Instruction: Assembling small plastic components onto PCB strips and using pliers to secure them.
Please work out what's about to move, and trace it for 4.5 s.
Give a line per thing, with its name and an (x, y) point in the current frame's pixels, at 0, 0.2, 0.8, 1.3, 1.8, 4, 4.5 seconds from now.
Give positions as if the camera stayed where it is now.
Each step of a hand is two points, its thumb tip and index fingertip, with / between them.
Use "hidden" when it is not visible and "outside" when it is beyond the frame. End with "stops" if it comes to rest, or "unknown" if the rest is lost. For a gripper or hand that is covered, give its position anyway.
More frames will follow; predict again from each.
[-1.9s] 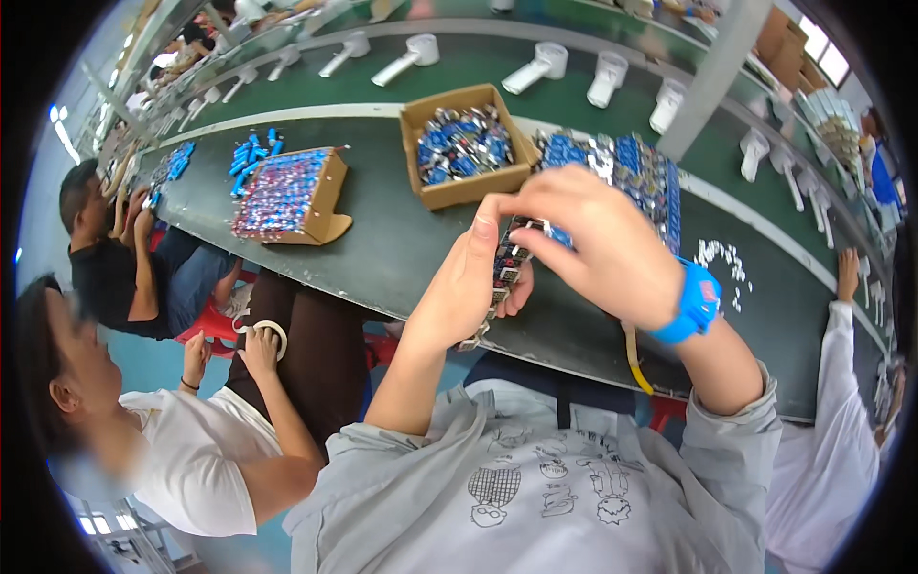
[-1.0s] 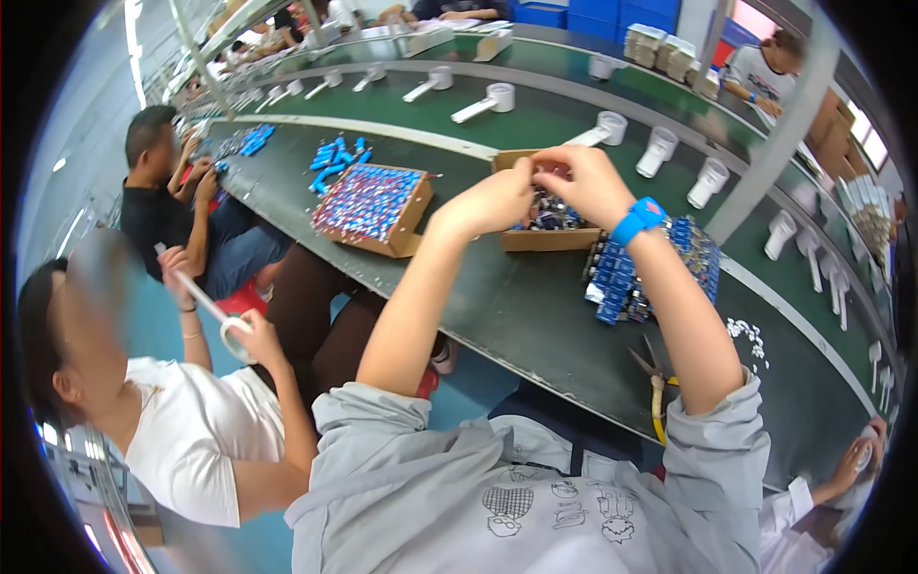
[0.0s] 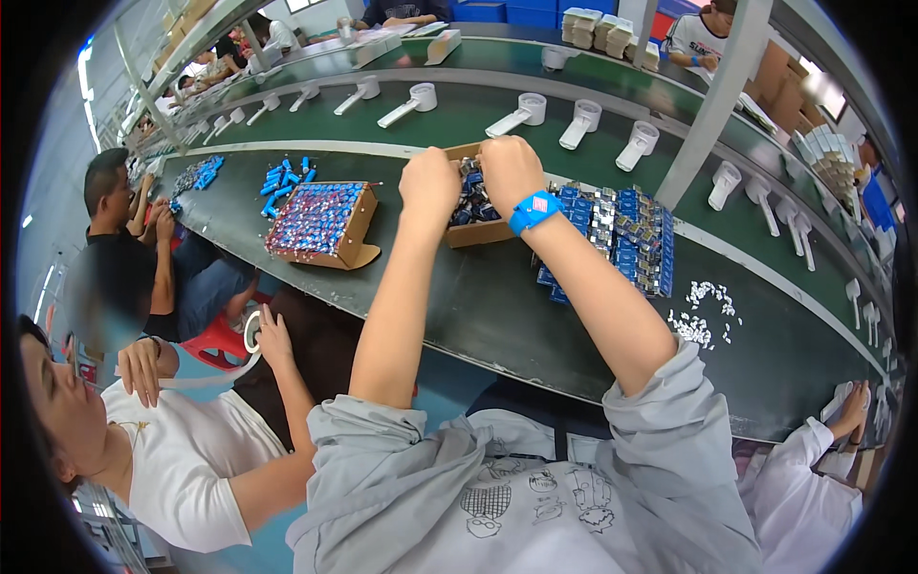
left hand: (464, 167)/(450, 172) (467, 175)/(463, 179) (467, 176)/(465, 182) (472, 175)/(467, 179) (474, 178)/(476, 170) (693, 508)/(720, 490) (405, 180)/(411, 180)
right hand: (489, 155)/(494, 157) (488, 153)/(491, 148) (488, 164)/(491, 159) (486, 164)/(486, 162) (498, 165)/(499, 158) (596, 174)/(592, 159) (638, 220)/(634, 196)

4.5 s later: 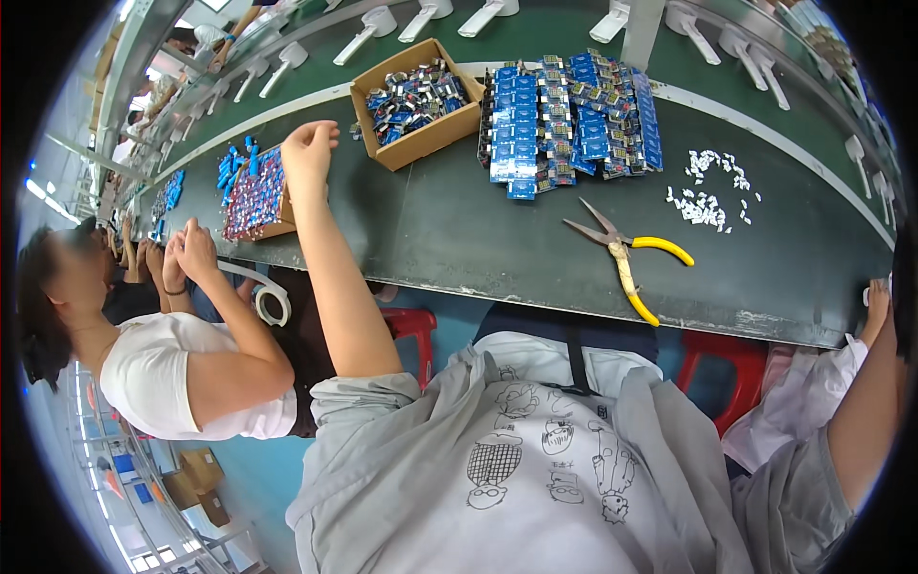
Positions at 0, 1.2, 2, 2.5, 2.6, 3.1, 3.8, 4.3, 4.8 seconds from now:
blue circuit board strip with digit displays: (602, 98) (602, 98) (602, 98) (581, 75) (573, 32) (547, 177) (613, 267) (617, 261) (551, 235)
small white plastic cap: hidden hidden hidden hidden hidden hidden (682, 237) (701, 265) (674, 265)
left hand: (327, 124)/(335, 122) (410, 86)/(399, 63) (585, 217)/(607, 184) (591, 83)/(592, 57) (590, 49)/(576, 29) (534, 131)/(548, 140) (582, 209)/(633, 264) (548, 168)/(647, 223) (463, 193)/(560, 202)
right hand: (568, 75)/(559, 50) (767, 270)/(772, 219) (623, 310)/(651, 239) (684, 291)/(698, 240) (696, 246)/(701, 225) (693, 213)/(694, 204) (687, 244)/(688, 230) (702, 271)/(695, 269) (672, 276)/(670, 262)

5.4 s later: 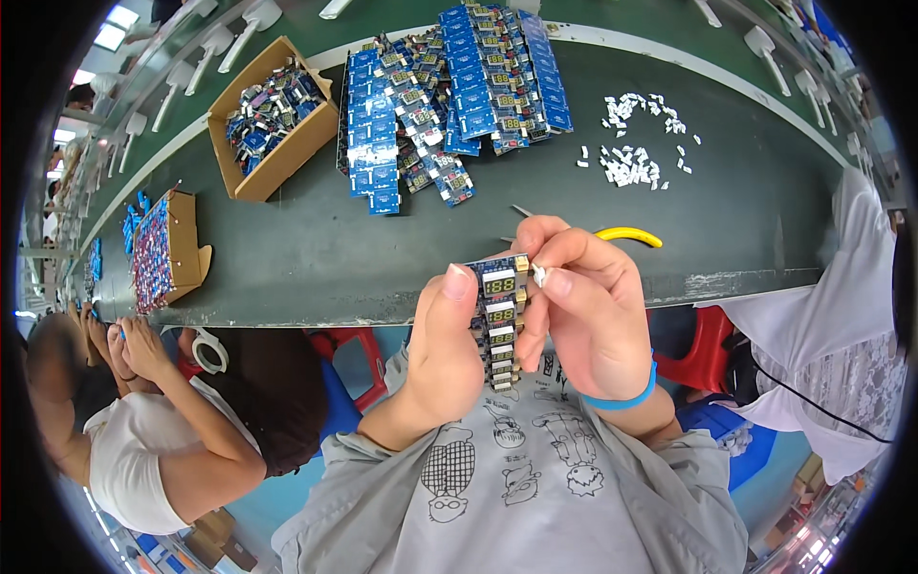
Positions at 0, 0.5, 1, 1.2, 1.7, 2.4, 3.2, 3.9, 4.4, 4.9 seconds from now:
blue circuit board strip with digit displays: (501, 319) (511, 312) (530, 306) (492, 280) (479, 272) (520, 285) (552, 280) (536, 275) (475, 278) (484, 294)
small white plastic cap: (539, 274) (541, 273) (559, 272) (509, 235) (492, 214) (548, 224) (588, 246) (529, 228) (494, 218) (506, 217)
small white plastic cap: hidden hidden hidden hidden (620, 173) (585, 260) (578, 272) (529, 258) (497, 250) hidden
small white plastic cap: hidden hidden hidden hidden hidden hidden hidden hidden (598, 180) (559, 238)
left hand: (436, 259)/(537, 314) (457, 267)/(543, 300) (492, 251)/(552, 307) (433, 219)/(516, 284) (403, 202)/(499, 273) (451, 216)/(551, 266) (519, 245)/(562, 254) (486, 219)/(542, 265) (418, 203)/(493, 265) (451, 213)/(515, 262)
right hand: (549, 277)/(533, 268) (555, 276)/(537, 272) (580, 269)/(577, 262) (625, 186)/(627, 175) (628, 173)/(618, 166) (587, 265)/(584, 237) (582, 275)/(563, 257) (587, 243)/(584, 233) (607, 190)/(613, 185) (569, 246)/(561, 227)

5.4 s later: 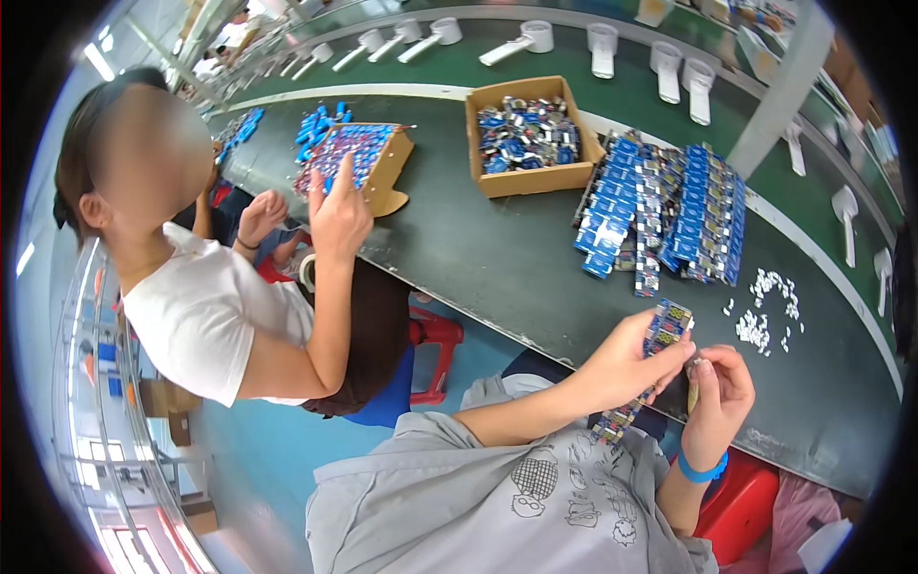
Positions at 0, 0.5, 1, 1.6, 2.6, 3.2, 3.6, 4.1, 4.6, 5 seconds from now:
blue circuit board strip with digit displays: (645, 370) (643, 360) (648, 365) (665, 364) (669, 359) (626, 339) (636, 345) (643, 341) (628, 338) (640, 340)
small white plastic cap: hidden hidden hidden (694, 337) (692, 341) (643, 295) (657, 300) hidden hidden hidden
small white plastic cap: hidden hidden hidden (686, 358) (686, 359) (640, 321) (653, 327) hidden hidden hidden
small white plastic cap: (697, 362) (700, 361) (693, 364) (684, 369) (674, 374) (637, 343) (649, 351) hidden hidden hidden
left hand: (688, 344)/(685, 344) (685, 343)/(680, 344) (678, 336)/(681, 349) (650, 304)/(674, 354) (656, 312)/(669, 351) (613, 269)/(634, 323) (624, 273)/(647, 331) (624, 265)/(658, 330) (608, 262)/(643, 320) (618, 262)/(654, 323)
right hand: (698, 367)/(700, 357) (700, 365)/(703, 355) (702, 368)/(701, 355) (689, 374)/(680, 362) (672, 380)/(678, 370) (749, 325)/(751, 321) (741, 325)/(745, 319) (746, 318)/(746, 317) (751, 319)/(753, 315) (734, 345)/(734, 341)

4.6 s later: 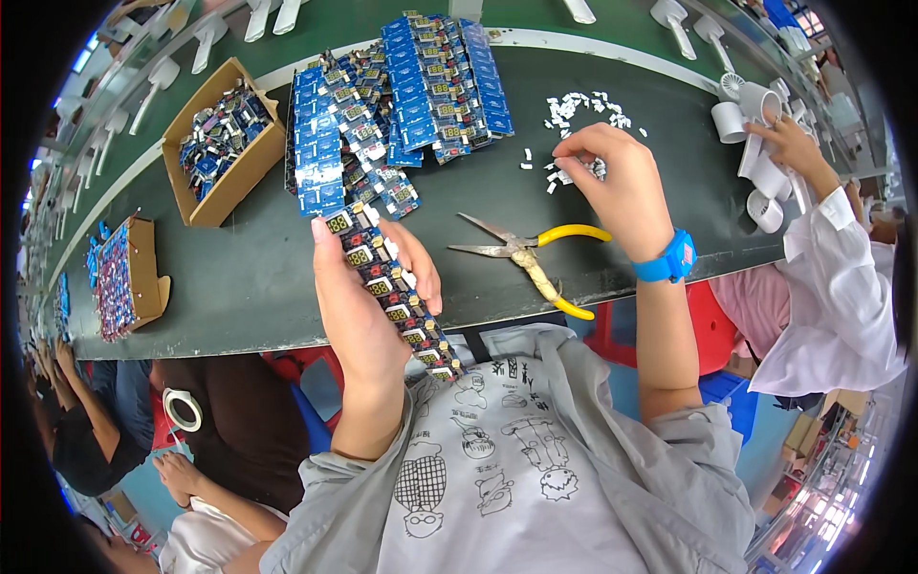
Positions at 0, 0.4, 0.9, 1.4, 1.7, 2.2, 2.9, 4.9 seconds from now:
blue circuit board strip with digit displays: (392, 291) (405, 285) (394, 270) (400, 261) (396, 261) (414, 263) (425, 262) (411, 255)
small white plastic cap: hidden hidden (368, 174) (382, 161) (382, 163) (421, 185) (448, 199) (405, 190)
small white plastic cap: hidden hidden (391, 212) (410, 205) (408, 207) (439, 226) (454, 237) (425, 223)
small white plastic cap: hidden hidden (412, 250) (431, 245) (428, 245) (451, 258) (457, 265) (441, 250)
small white plastic cap: hidden (550, 215) (505, 277) (483, 293) (478, 293) (478, 275) (477, 277) (455, 271)
left hand: (312, 227)/(397, 259) (322, 218)/(410, 254) (298, 202)/(396, 221) (290, 201)/(400, 217) (286, 206)/(397, 221) (300, 219)/(428, 231) (328, 241)/(431, 228) (311, 222)/(415, 229)
right hand: (572, 159)/(572, 153) (552, 207)/(550, 202) (515, 274)/(495, 261) (492, 298)/(473, 291) (490, 297)/(471, 288) (491, 283)/(473, 263) (482, 286)/(463, 270) (487, 288)/(486, 275)

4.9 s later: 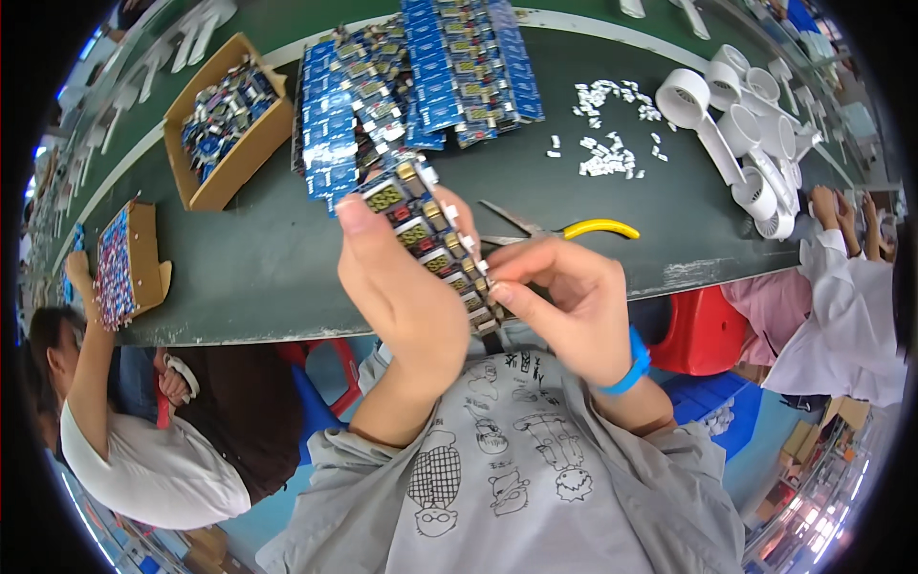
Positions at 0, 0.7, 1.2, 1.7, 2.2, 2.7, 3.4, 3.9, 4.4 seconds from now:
blue circuit board strip with digit displays: (433, 247) (400, 249) (409, 238) (426, 243) (434, 249) (393, 242) (406, 228) (410, 227) (402, 246)
small white plastic cap: (429, 174) (370, 172) (384, 138) (410, 150) (408, 183) (347, 159) (363, 121) (378, 119) (369, 159)
small white plastic cap: (450, 211) (429, 193) (414, 180) (436, 194) (436, 215) (380, 194) (400, 161) (414, 167) (411, 201)
small white plastic cap: (468, 243) (451, 229) (439, 218) (458, 230) (460, 241) (409, 226) (433, 203) (444, 207) (441, 236)
small white plastic cap: (482, 267) (469, 258) (460, 252) (475, 258) (480, 263) (436, 254) (459, 238) (468, 240) (465, 260)
small white plastic cap: (491, 284) (485, 282) (479, 279) (489, 281) (497, 282) (460, 278) (480, 266) (485, 266) (482, 278)
small white plastic cap: hidden (578, 169) (500, 294) (506, 291) (510, 296) (479, 298) (497, 289) (499, 285) (495, 293)
small white plastic cap: hidden hidden hidden hidden hidden (586, 142) (520, 301) (518, 293) (510, 302)
left hand: (321, 207)/(438, 217) (305, 196)/(396, 206) (302, 171)/(425, 189) (304, 190)/(430, 202) (317, 214)/(433, 222) (284, 194)/(388, 202) (285, 167)/(395, 183) (274, 171)/(406, 187) (269, 213)/(401, 211)
right hand: (512, 284)/(511, 269) (597, 172)/(595, 162) (509, 299)/(499, 288) (513, 297)/(504, 287) (561, 240)/(556, 232) (591, 155)/(595, 149) (528, 299)/(521, 296) (530, 294)/(517, 285) (524, 305)/(519, 290)

